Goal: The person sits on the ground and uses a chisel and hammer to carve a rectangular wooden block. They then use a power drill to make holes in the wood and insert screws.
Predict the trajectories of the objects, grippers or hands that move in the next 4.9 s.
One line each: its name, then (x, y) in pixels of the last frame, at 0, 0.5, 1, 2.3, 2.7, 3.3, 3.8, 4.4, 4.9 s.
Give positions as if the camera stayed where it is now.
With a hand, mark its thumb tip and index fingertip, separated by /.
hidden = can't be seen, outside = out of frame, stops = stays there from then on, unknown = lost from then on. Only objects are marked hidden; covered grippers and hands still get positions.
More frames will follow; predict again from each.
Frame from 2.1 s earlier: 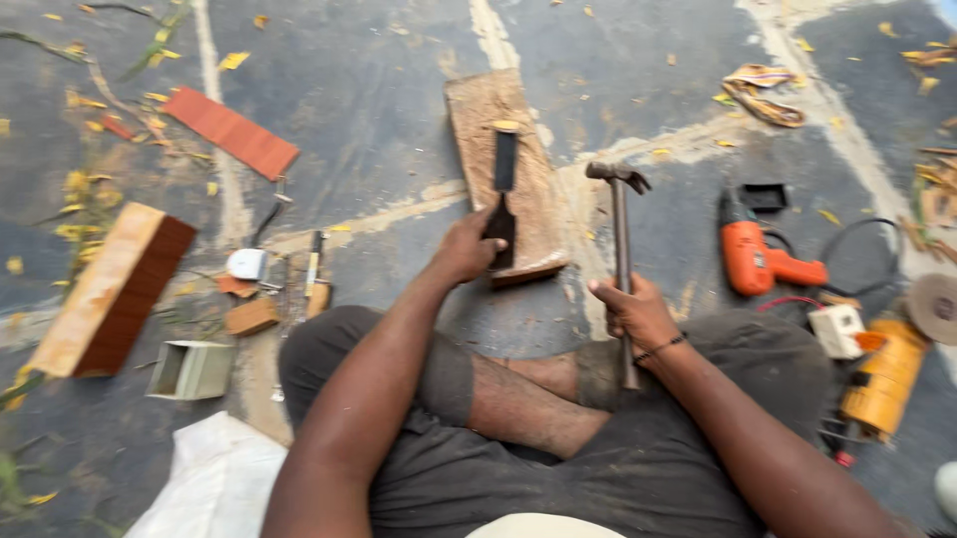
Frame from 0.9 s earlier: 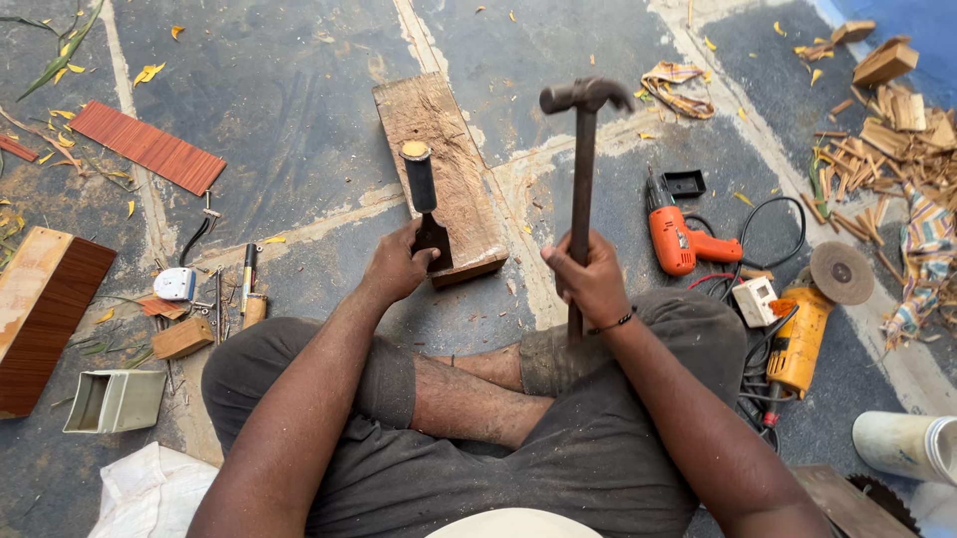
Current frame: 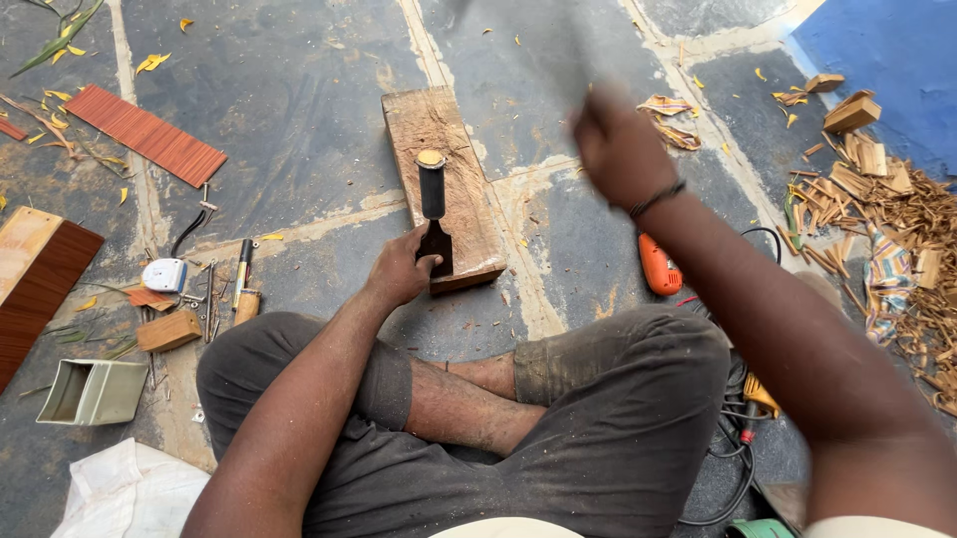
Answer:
claw hammer: (574, 52) (585, 45) (586, 46) (603, 32) (713, 17) (594, 44) (587, 53) (697, 2) (582, 187)
wide chisel with black handle: (434, 214) (435, 216) (436, 215) (430, 214) (432, 218) (431, 223) (436, 225) (445, 226) (438, 241)
left hand: (437, 258)/(423, 223) (438, 257)/(425, 222) (438, 261)/(424, 226) (437, 258)/(421, 224) (437, 262)/(421, 225) (434, 265)/(423, 231) (443, 265)/(432, 230) (450, 267)/(438, 232) (442, 282)/(438, 264)
right hand: (577, 113)/(590, 115) (579, 99)/(591, 105) (582, 121)/(595, 116) (597, 107)/(612, 106) (657, 33)/(662, 60) (588, 114)/(602, 124) (605, 113)/(604, 112) (627, 54)/(641, 93) (546, 217)/(559, 233)

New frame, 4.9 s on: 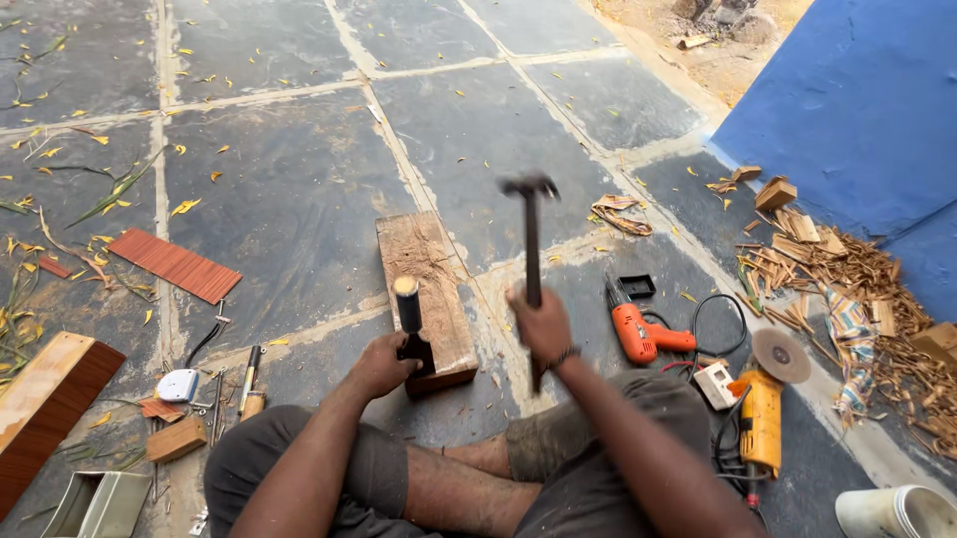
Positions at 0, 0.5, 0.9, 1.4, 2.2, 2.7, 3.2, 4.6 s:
claw hammer: (534, 269) (503, 360) (496, 363) (492, 343) (517, 321) (577, 185) (564, 153) (571, 228)
wide chisel with black handle: (411, 327) (403, 325) (401, 316) (403, 309) (402, 307) (419, 306) (424, 311) (407, 311)
rough rectangular wooden block: (428, 300) (428, 300) (428, 300) (420, 272) stops
left hand: (417, 366)/(413, 349) (416, 359)/(411, 351) (414, 356)/(409, 354) (420, 340)/(414, 339) (416, 341)/(408, 336) (424, 351)/(416, 339) (424, 351)/(418, 341) (416, 345)/(410, 333)
right hand: (505, 298)/(518, 311) (484, 366)/(486, 374) (481, 365)/(480, 376) (477, 360)/(476, 362) (495, 341)/(495, 347) (530, 218)/(529, 242) (522, 183)/(534, 198) (539, 259)/(548, 283)

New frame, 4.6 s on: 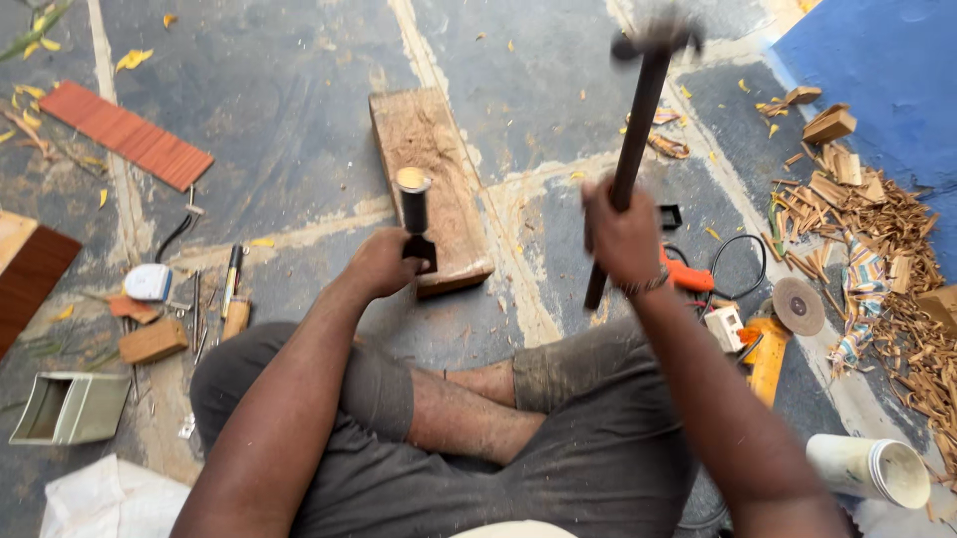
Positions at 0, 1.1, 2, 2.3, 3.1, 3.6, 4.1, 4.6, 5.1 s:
claw hammer: (631, 154) (594, 231) (582, 229) (622, 196) (618, 83) (669, 68) (649, 100) (653, 103) (663, 92)
wide chisel with black handle: (416, 229) (413, 220) (434, 222) (434, 225) (440, 227) (434, 230) (436, 227) (430, 225) (438, 229)
right hand: (585, 188)/(591, 217) (568, 251)/(565, 267) (559, 257)/(557, 271) (589, 225)/(583, 242) (579, 108)/(587, 118) (629, 60)/(621, 101) (604, 118)/(604, 152) (608, 124)/(604, 160) (602, 108)/(604, 140)

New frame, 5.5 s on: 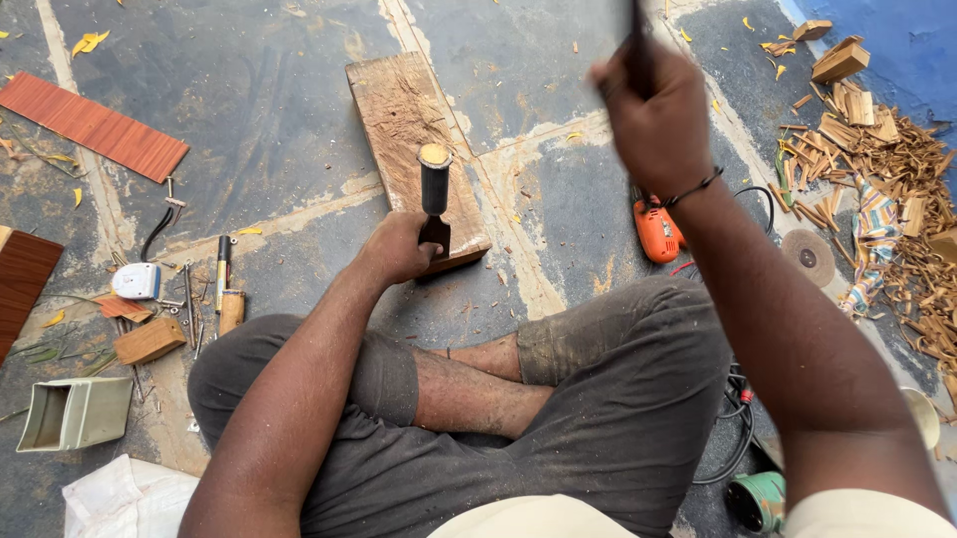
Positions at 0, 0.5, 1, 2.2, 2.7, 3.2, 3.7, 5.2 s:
claw hammer: (640, 37) (658, 45) (605, 144) (684, 137) (633, 98) (648, 88) (677, 70) (577, 193)
wide chisel with black handle: (434, 211) (438, 208) (431, 200) (438, 204) (394, 213) (423, 208) (450, 193) (428, 81)
left hand: (436, 249)/(427, 238) (437, 247)/(427, 236) (433, 245)/(425, 231) (434, 247)/(435, 227) (434, 247)/(431, 240) (435, 249)/(429, 242) (431, 244)/(425, 237) (429, 215)/(437, 198)
right hand: (590, 75)/(605, 94) (583, 94)/(597, 117) (563, 191)/(580, 206) (627, 156)/(620, 172) (593, 136)/(616, 161) (578, 132)/(594, 153) (592, 128)/(602, 155) (574, 207)/(573, 208)

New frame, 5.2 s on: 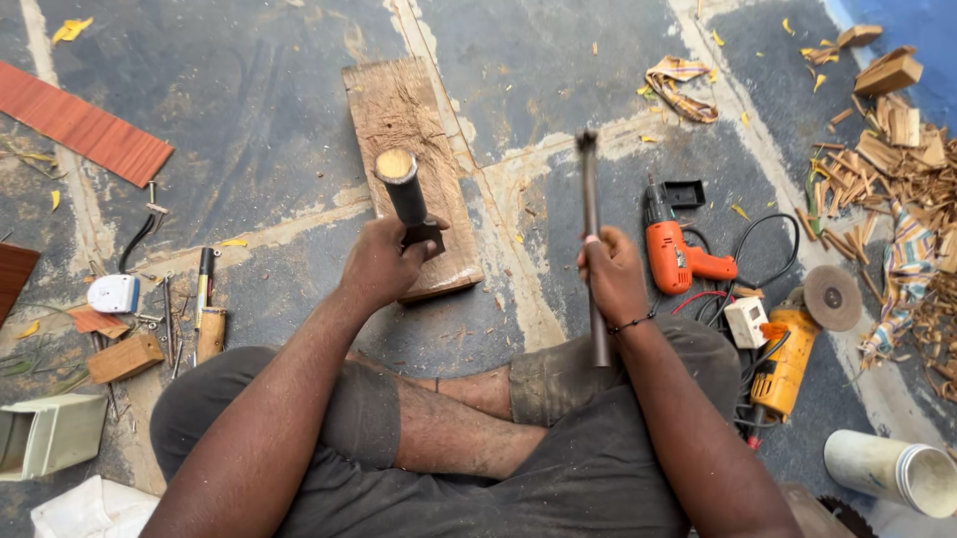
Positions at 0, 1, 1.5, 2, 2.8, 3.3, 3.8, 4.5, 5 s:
claw hammer: (592, 236) (563, 239) (563, 245) (525, 249) stops
wide chisel with black handle: (411, 214) (428, 225) (399, 176) (300, 225) (279, 215) stops
rough rectangular wooden block: (411, 178) (411, 178) (411, 178) (395, 183) (394, 183) (314, 187) (319, 181) (337, 183) (360, 189)
left hand: (429, 245)/(439, 226) (428, 250)/(443, 232) (400, 226)/(400, 211) (305, 253)/(291, 249) (380, 233)/(349, 220) (288, 207)/(312, 222) (324, 202)/(319, 201) (347, 207)/(329, 211) (368, 217)/(351, 220)
right hand: (587, 239)/(586, 239) (562, 259)/(570, 241) (557, 259)/(567, 230) (447, 232)/(466, 222) (425, 251)/(457, 225) (299, 332)/(315, 274) (370, 320)/(397, 264) (360, 336)/(420, 276) (376, 337)/(425, 286)

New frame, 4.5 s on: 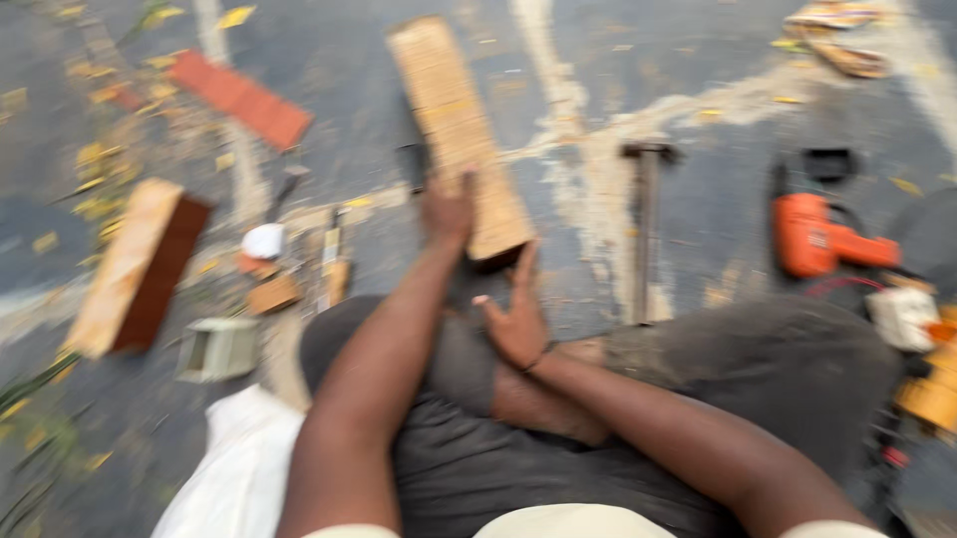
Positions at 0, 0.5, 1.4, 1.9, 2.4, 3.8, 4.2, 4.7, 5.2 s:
rough rectangular wooden block: (461, 143) (482, 149) (476, 124) (484, 126) (463, 124) stops
orange power drill: (809, 233) (809, 233) (809, 233) (809, 233) (809, 233) (809, 233) (728, 205) (718, 204) (705, 191)
left hand: (470, 168)/(451, 171) (489, 178)/(471, 181) (511, 173)/(443, 109) (537, 195)/(514, 122) (511, 199)/(505, 148) (509, 197)/(463, 129) (511, 195)/(462, 116) (475, 159)/(416, 85) (323, 156)/(319, 149)
right hand: (477, 295)/(538, 241) (493, 298)/(541, 252) (459, 397)/(425, 323) (439, 384)/(418, 331) (447, 303)/(437, 251) (674, 166)/(670, 149) (749, 185)/(751, 145) (741, 221)/(761, 176) (744, 219)/(751, 183)

